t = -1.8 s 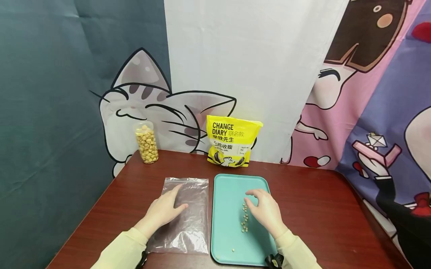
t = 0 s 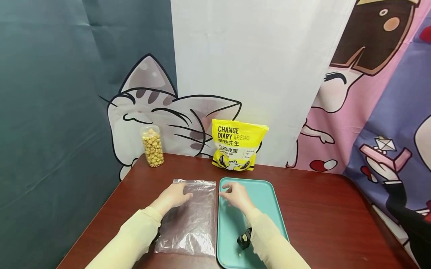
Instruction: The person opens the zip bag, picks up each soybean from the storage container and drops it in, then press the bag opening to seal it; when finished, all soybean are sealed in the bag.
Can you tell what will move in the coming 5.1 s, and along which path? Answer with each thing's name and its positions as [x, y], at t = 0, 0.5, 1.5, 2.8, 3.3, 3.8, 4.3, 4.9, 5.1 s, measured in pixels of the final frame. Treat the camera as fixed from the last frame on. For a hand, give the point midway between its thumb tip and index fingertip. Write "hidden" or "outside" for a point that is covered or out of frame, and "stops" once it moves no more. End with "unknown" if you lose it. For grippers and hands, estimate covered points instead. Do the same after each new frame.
clear plastic zip bag: [190, 217] [191, 217] [191, 218] [184, 221] [182, 228] [179, 232] [178, 231] [181, 230] [182, 226]
left hand: [188, 191] [188, 188] [184, 184] [183, 185] [193, 196] [204, 204] [209, 199] [211, 213] [212, 216]
right hand: [221, 193] [220, 188] [214, 180] [211, 188] [209, 202] [204, 214] [208, 217] stops

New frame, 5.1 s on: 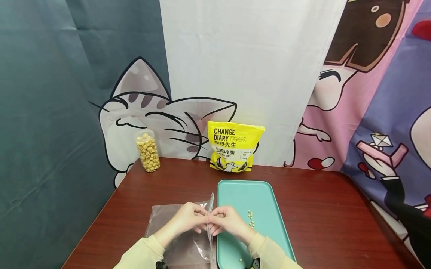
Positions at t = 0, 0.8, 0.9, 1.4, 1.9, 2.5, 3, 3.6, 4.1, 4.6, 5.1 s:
clear plastic zip bag: [180, 232] [176, 225] [175, 224] [175, 224] [177, 218] [182, 214] [184, 212] [183, 212] [181, 217] [184, 212] [185, 213]
left hand: [211, 221] [204, 221] [204, 220] [202, 222] [196, 216] [191, 210] [182, 206] [182, 207] [189, 209] stops
right hand: [206, 222] [208, 224] [209, 224] [211, 226] [217, 223] [223, 222] [226, 223] [225, 222] [223, 218] [244, 229] [253, 238]

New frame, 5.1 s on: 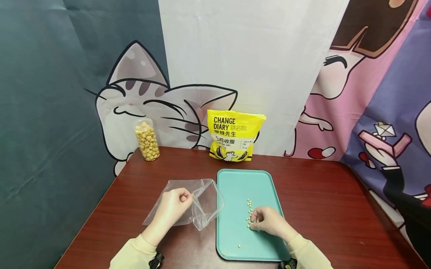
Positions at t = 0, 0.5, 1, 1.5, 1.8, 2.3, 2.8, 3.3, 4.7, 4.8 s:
small yellow soybean: [250, 226] [252, 226] [247, 218] [227, 213] [220, 210] [203, 202] [187, 194] [170, 186] stops
small yellow soybean: [239, 246] [239, 246] [239, 246] [239, 246] [239, 246] [239, 246] [239, 246] [239, 246] [224, 255] [224, 255]
right hand: [252, 227] [253, 228] [247, 221] [226, 215] [222, 214] [229, 217] [236, 235] [240, 249] [232, 229] [231, 224]

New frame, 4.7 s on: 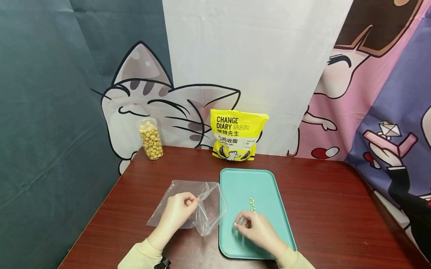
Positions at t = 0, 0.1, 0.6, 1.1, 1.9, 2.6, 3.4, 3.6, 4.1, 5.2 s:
small yellow soybean: [226, 254] [226, 254] [226, 254] [226, 254] [226, 254] [227, 252] [227, 225] [228, 218] [175, 187] [175, 187]
small yellow soybean: [236, 224] [234, 219] [225, 215] [163, 209] stops
right hand: [235, 227] [233, 222] [224, 218] [229, 219] [228, 252] [226, 255] [226, 229] [226, 221] [223, 218] [235, 220]

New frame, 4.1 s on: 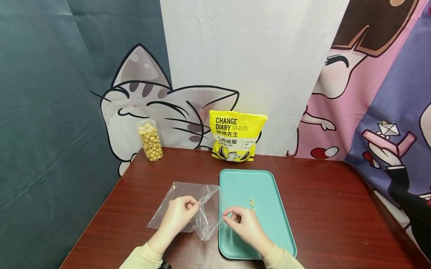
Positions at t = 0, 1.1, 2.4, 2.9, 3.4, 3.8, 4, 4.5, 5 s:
small yellow soybean: hidden hidden hidden [256, 219] [258, 220] [254, 215] [249, 210] [236, 209] [206, 208]
right hand: [222, 219] [234, 220] [252, 226] [254, 225] [257, 225] [253, 219] [249, 216] [234, 215] [227, 216]

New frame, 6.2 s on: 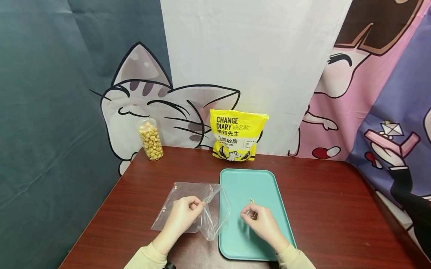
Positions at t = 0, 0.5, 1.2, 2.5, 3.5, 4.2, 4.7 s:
small yellow soybean: [250, 224] [250, 224] [250, 224] [229, 216] [155, 221] stops
right hand: [241, 217] [248, 226] [250, 228] [229, 219] [235, 219] [246, 218] [251, 220]

